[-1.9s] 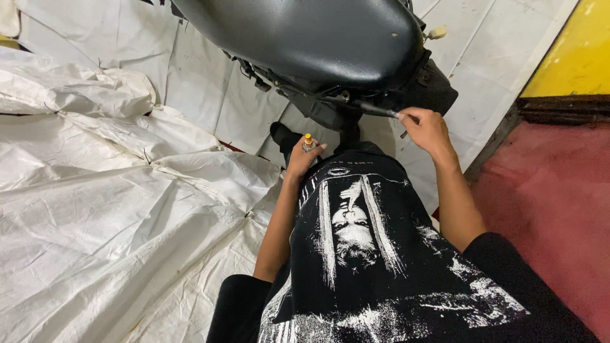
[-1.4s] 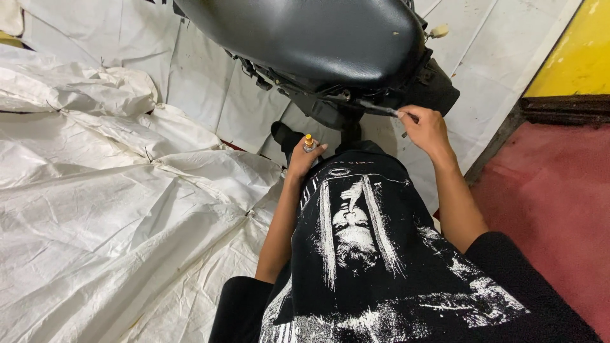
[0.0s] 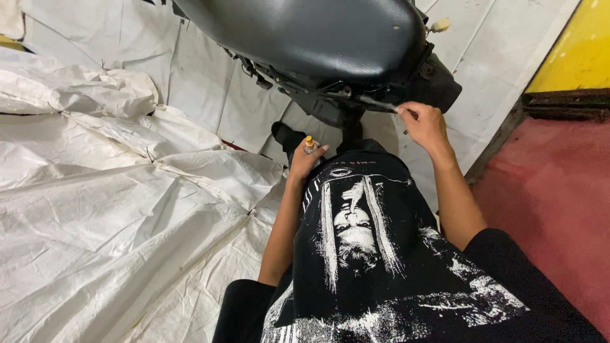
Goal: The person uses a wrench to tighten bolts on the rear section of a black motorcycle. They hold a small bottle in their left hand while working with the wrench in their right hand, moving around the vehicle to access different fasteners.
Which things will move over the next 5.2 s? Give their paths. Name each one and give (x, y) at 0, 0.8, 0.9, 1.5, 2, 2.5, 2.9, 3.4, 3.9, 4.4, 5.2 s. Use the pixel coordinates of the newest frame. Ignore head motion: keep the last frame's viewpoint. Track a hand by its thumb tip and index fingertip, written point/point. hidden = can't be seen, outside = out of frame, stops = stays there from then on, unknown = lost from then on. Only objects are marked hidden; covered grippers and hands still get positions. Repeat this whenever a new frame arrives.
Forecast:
small clear bottle with yellow cap: (309, 146) (297, 130) (300, 129) (288, 129) (232, 118) (229, 119) (231, 120) (229, 118) (233, 119) (237, 120) (237, 122)
slim gray metal wrench: (381, 105) (378, 104) (375, 111) (353, 100) (345, 95) (342, 89) (324, 88) (328, 84) (324, 86) (307, 87) (327, 90)
left hand: (329, 148)/(320, 146) (317, 128)/(310, 133) (320, 129)/(313, 133) (308, 136)/(301, 136) (249, 124)/(245, 127) (243, 129)/(238, 127) (245, 131)/(240, 127) (247, 128)/(240, 126) (248, 128)/(243, 125) (253, 130)/(248, 128) (255, 133)/(249, 129)
right hand: (403, 111)/(398, 108) (399, 110)/(394, 109) (394, 118)/(391, 117) (360, 115)/(361, 117) (345, 112)/(340, 115) (340, 108)/(336, 109) (324, 103)/(324, 105) (324, 101)/(324, 100) (321, 105)/(319, 105) (308, 106)/(310, 107) (327, 108)/(328, 107)

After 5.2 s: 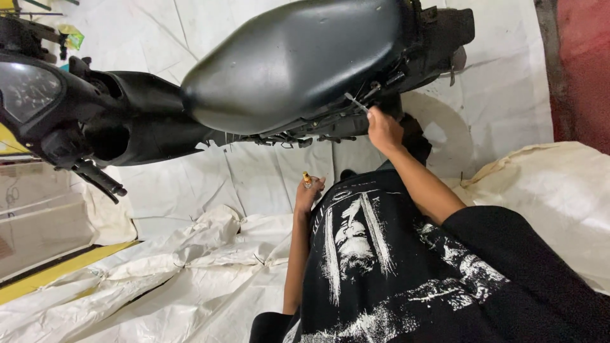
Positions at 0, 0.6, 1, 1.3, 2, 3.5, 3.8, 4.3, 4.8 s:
slim gray metal wrench: (358, 104) (351, 106) (342, 118) (364, 101) (365, 101) (364, 112) (367, 109) (369, 107) (371, 101)
right hand: (369, 116)/(369, 116) (365, 117)/(366, 117) (357, 126)/(359, 127) (382, 107)/(382, 106) (385, 102)/(388, 99) (379, 121)/(379, 119) (381, 116)/(383, 116) stops

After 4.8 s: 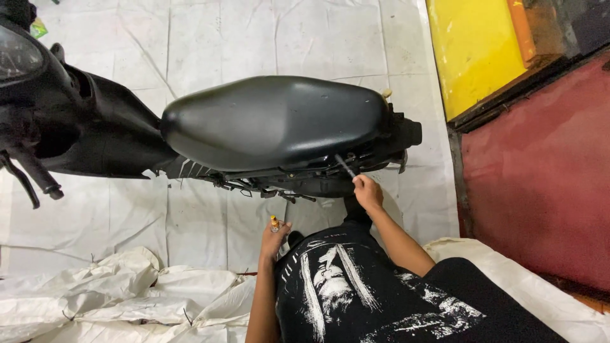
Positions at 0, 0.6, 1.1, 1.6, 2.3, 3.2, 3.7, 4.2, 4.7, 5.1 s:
small clear bottle with yellow cap: (274, 225) (276, 225) (277, 226) (277, 225) (277, 226) (276, 225) (277, 224) (271, 226) (268, 225) (257, 226)
left hand: (291, 223)/(285, 225) (293, 224)/(287, 224) (294, 225)/(287, 225) (293, 225)/(287, 226) (294, 225)/(288, 225) (293, 226)/(287, 226) (294, 225)/(288, 226) (286, 223)/(282, 226) (284, 222)/(279, 225) (274, 222)/(270, 225)

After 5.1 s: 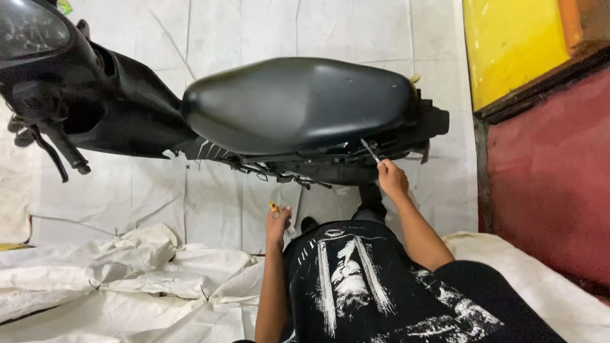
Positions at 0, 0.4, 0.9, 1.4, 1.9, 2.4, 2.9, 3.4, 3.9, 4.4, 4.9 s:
small clear bottle with yellow cap: (274, 211) (278, 217) (273, 223) (273, 234) (266, 240) (288, 216) (301, 215) (279, 191) (234, 178) (224, 180) (224, 184)
slim gray metal wrench: (372, 152) (367, 157) (372, 152) (360, 159) (368, 155) (356, 163) (359, 157) (346, 159) (332, 161) stops
left hand: (291, 208)/(287, 211) (293, 217)/(288, 216) (290, 223)/(283, 219) (286, 237)/(281, 232) (283, 240)/(276, 237) (305, 215)/(299, 213) (318, 215)/(315, 211) (296, 195)/(290, 196) (250, 181)/(245, 185) (241, 182)/(237, 186) (239, 186)/(236, 190)
right hand: (380, 168)/(378, 169) (377, 169)/(376, 168) (379, 164)/(378, 167) (365, 173)/(362, 178) (369, 168)/(365, 172) (365, 175)/(364, 177) (366, 168)/(365, 170) (353, 169)/(351, 174) (335, 171)/(332, 172) (339, 167)/(335, 169) (340, 172)/(337, 173)

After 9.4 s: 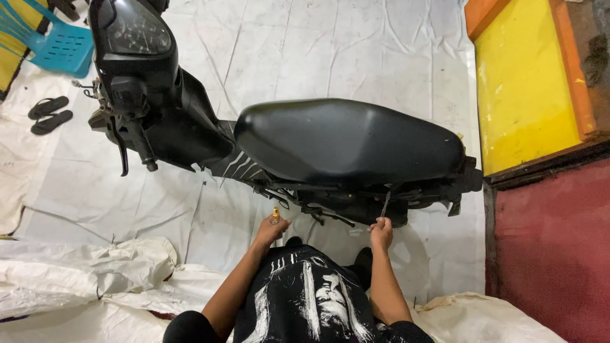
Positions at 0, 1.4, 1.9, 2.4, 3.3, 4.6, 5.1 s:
small clear bottle with yellow cap: (275, 217) (277, 220) (297, 199) (315, 225) hidden (315, 215) (309, 199)
slim gray metal wrench: (386, 205) (374, 205) (382, 206) (381, 204) (384, 205) (356, 202) (359, 203)
left hand: (291, 223)/(285, 225) (293, 224)/(285, 226) (313, 205)/(306, 203) (333, 207)/(328, 226) (316, 192)/(315, 213) (329, 224)/(321, 223) (323, 199)/(317, 200)
right hand: (382, 219)/(376, 220) (375, 219)/(369, 221) (382, 220)/(375, 221) (379, 218)/(374, 218) (380, 218)/(375, 218) (362, 213)/(360, 215) (363, 215)/(360, 216)

